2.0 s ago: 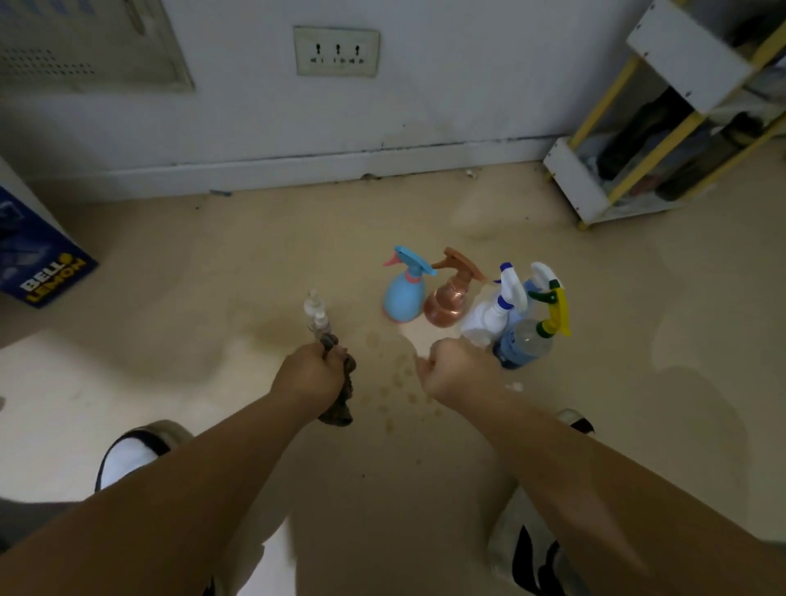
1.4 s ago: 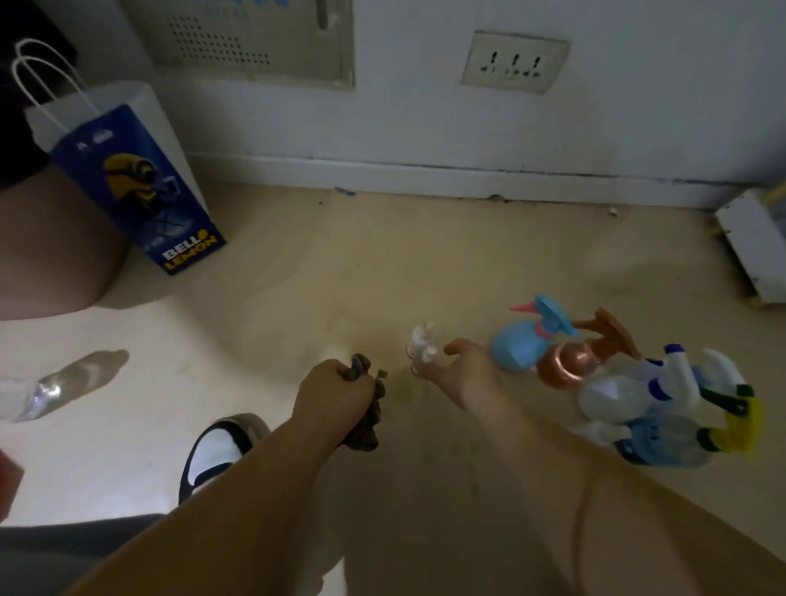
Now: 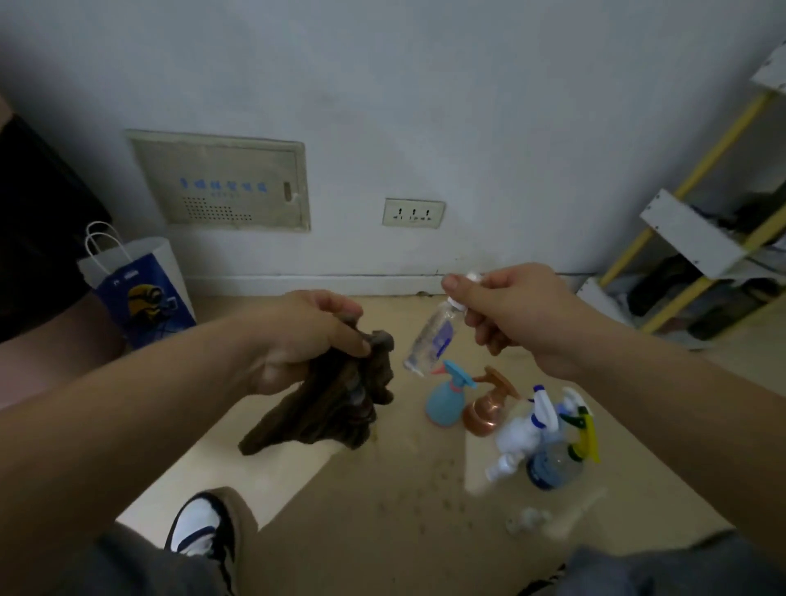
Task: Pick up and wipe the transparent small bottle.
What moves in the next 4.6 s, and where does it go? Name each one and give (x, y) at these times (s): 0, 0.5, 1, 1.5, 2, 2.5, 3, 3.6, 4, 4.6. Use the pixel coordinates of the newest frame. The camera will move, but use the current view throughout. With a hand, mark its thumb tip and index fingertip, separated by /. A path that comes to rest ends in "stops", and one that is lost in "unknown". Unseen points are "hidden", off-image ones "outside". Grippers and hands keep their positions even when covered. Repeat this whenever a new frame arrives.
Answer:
dark gray-brown cloth: (334, 399) (392, 390) (419, 302) (387, 398) (426, 300) (390, 382) (418, 374) (418, 348) (407, 364) (419, 301)
small transparent spray bottle with purple label: (435, 334) (441, 308) (446, 285) (420, 314) (442, 316) (436, 335) (433, 330) (435, 321) (432, 354) (446, 381)
left hand: (369, 356)/(372, 320) (426, 284)/(432, 268) (405, 274)/(422, 293) (393, 319)/(416, 340) (419, 294)/(425, 326) (393, 292)/(398, 342) (411, 305)/(437, 330) (431, 333)/(439, 338) (401, 306)/(428, 321) (427, 291)/(437, 304)
right hand: (445, 275)/(460, 310) (422, 284)/(415, 308) (454, 266)/(438, 284) (450, 296)/(434, 303) (445, 299)/(427, 317) (460, 294)/(448, 316) (448, 300)/(435, 318) (445, 297)/(432, 321) (438, 329)/(426, 334) (418, 333)/(420, 335)

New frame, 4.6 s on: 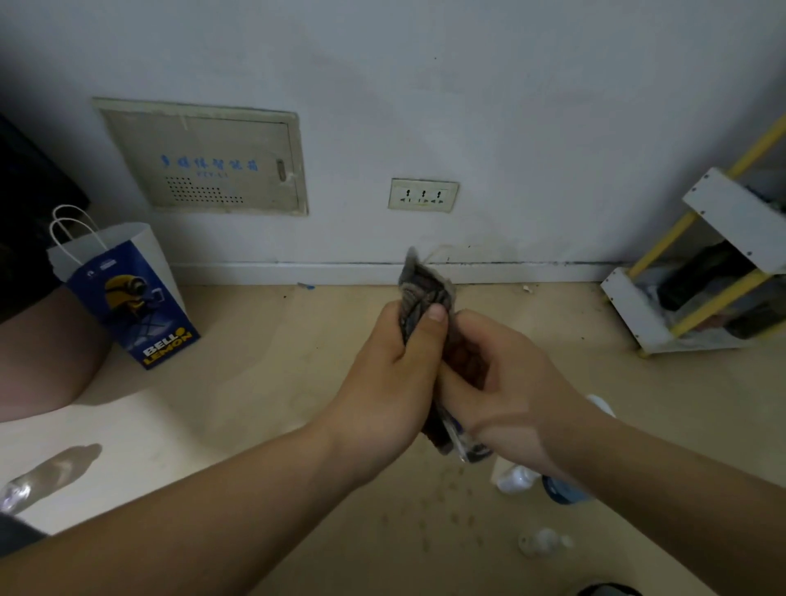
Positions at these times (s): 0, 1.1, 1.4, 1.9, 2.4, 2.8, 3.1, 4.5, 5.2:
dark gray-brown cloth: (425, 313) (401, 425) (362, 343) (440, 453) (404, 450) (393, 421) (420, 431) (401, 390) (414, 471)
small transparent spray bottle with purple label: (459, 428) (438, 379) (447, 370) (440, 366) (438, 400) (429, 379) (434, 375) (425, 340) (497, 401)
left hand: (436, 302)/(449, 316) (405, 309)/(411, 352) (343, 250)/(372, 287) (410, 353)/(453, 375) (411, 333)/(395, 330) (371, 332)/(410, 361) (391, 328)/(440, 354) (393, 332)/(406, 330) (424, 395)/(446, 422)
right hand: (424, 356)/(426, 359) (424, 393)/(442, 378) (433, 377)/(461, 396) (423, 387)/(448, 394) (418, 412)/(452, 415) (414, 384)/(436, 410) (424, 378)/(437, 405) (477, 295)/(463, 331) (526, 358)/(521, 371)

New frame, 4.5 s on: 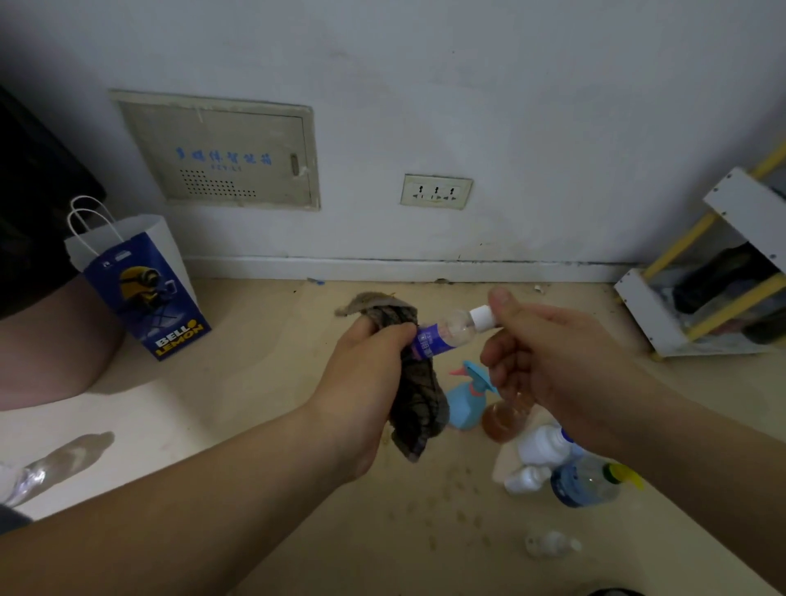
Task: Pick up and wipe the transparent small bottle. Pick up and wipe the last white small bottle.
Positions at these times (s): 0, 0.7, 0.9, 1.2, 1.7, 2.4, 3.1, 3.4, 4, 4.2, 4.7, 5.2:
dark gray-brown cloth: (414, 387) (425, 469) (434, 437) (439, 480) (403, 488) (351, 493) (323, 469) (324, 455) (353, 430) (352, 411) (411, 364) (464, 377)
small transparent spray bottle with purple label: (440, 337) (527, 414) (561, 452) (559, 467) (503, 448) hidden hidden hidden (512, 456) stops
small white spray bottle with blue and red label: (381, 407) (381, 407) (381, 407) (381, 407) (381, 407) (381, 407) (381, 400) (391, 394) (439, 356) (467, 349) (477, 389) (471, 420)
left hand: (407, 328)/(420, 326) (436, 393)/(458, 421) (451, 375)/(468, 401) (479, 425)/(475, 443) (433, 452)/(426, 468) (395, 468)/(381, 455) (342, 420)/(339, 436) (335, 415)/(326, 427) (378, 381)/(373, 378) (397, 341)/(382, 348) (442, 296)/(444, 284) (479, 269)/(479, 319)
right hand: (495, 291)/(479, 328) (542, 357)/(536, 371) (574, 415)/(569, 428) (570, 434)/(564, 443) (507, 438)/(503, 425) (442, 440)/(448, 440) (370, 409)/(378, 394) (385, 394)/(395, 393) (433, 341)/(443, 341) (461, 326)/(470, 321) (455, 365)/(468, 372) (458, 370)/(449, 350)

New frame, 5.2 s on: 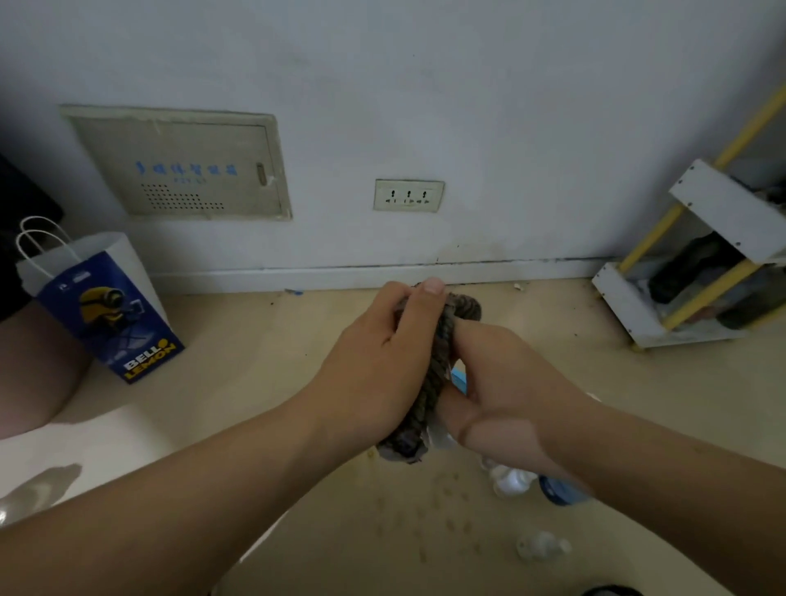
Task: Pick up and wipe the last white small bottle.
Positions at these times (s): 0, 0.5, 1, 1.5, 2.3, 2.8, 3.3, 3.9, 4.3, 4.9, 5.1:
dark gray-brown cloth: (426, 387) (420, 391) (375, 329) (411, 381) (427, 413) (385, 406) (405, 329) (412, 419) (448, 362) (423, 365) (431, 380)
small white spray bottle with blue and red label: (440, 430) (450, 385) (453, 405) (445, 445) (440, 347) (427, 358) (449, 369) (448, 396) (428, 481) (435, 438) (460, 348)
left hand: (435, 273)/(441, 325) (416, 296)/(419, 338) (362, 232)/(372, 292) (410, 301)/(437, 316) (394, 361)/(431, 367) (405, 360)/(438, 359) (414, 322)/(438, 306) (442, 392)/(468, 357) (445, 335)/(445, 293) (401, 334)/(436, 347) (434, 381)/(449, 349)
right hand: (425, 379)/(414, 358) (431, 378)/(428, 369) (434, 386)/(438, 383) (427, 385)/(419, 398) (452, 322)/(437, 322) (453, 326)/(431, 332) (457, 319)/(463, 336) (461, 359)/(435, 362) (432, 397)/(409, 375) (435, 379)/(430, 392) (458, 334)/(456, 354)

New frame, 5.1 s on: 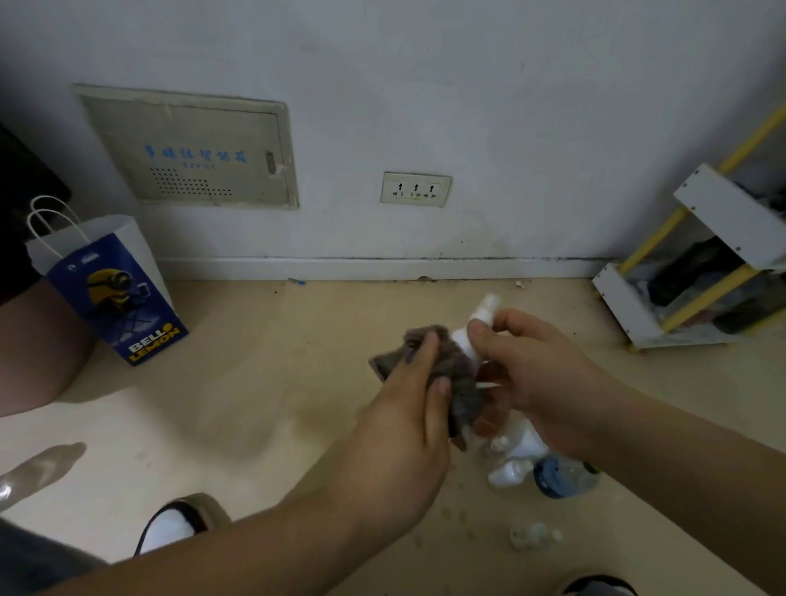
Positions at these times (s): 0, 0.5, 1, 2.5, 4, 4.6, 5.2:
dark gray-brown cloth: (440, 369) (409, 424) (434, 314) (437, 392) (404, 365) (428, 369) (407, 363)
small white spray bottle with blue and red label: (468, 339) (431, 364) hidden (453, 350) (449, 400) (457, 419) (454, 391)
left hand: (444, 369)/(457, 339) (394, 354)/(415, 371) (466, 347)/(470, 305) (453, 340)/(455, 317) (404, 328)/(428, 336) (432, 342)/(454, 339) (415, 328)/(448, 332)
right hand: (467, 326)/(464, 344) (472, 306)/(454, 328) (456, 313)/(464, 364) (457, 351)/(436, 366) (446, 393)/(431, 340) (442, 406)/(418, 335) (450, 388)/(432, 341)

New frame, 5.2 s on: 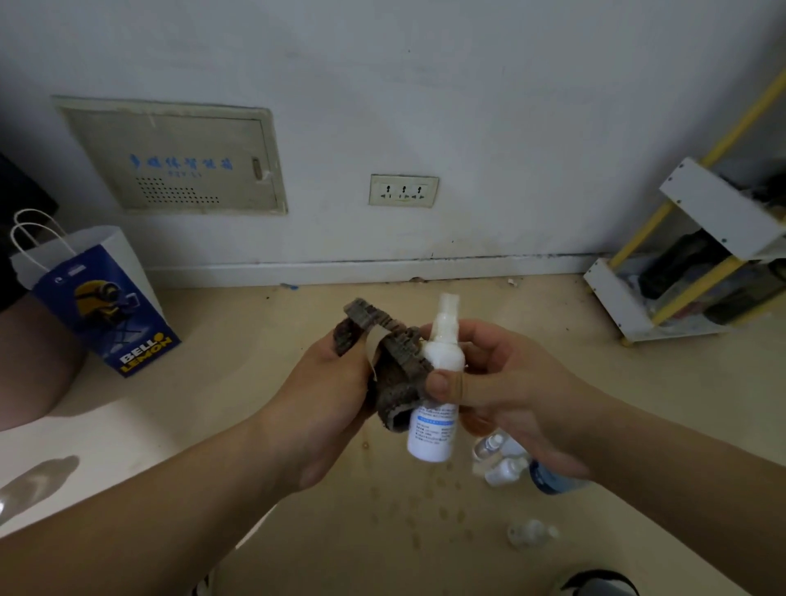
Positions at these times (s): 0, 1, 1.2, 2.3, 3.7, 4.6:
dark gray-brown cloth: (391, 366) (380, 371) (406, 368) (409, 375) (374, 369) (413, 402)
small white spray bottle with blue and red label: (437, 393) (430, 385) (435, 389) (456, 403) (441, 396) (427, 352)
left hand: (398, 331)/(431, 334) (383, 333)/(427, 342) (413, 333)/(443, 337) (410, 344)/(429, 359) (384, 311)/(393, 325) (438, 349)/(449, 345)
right hand: (433, 390)/(415, 343) (436, 373)/(403, 323) (427, 365)/(401, 323) (442, 379)/(406, 333) (441, 370)/(413, 331) (456, 283)/(450, 322)

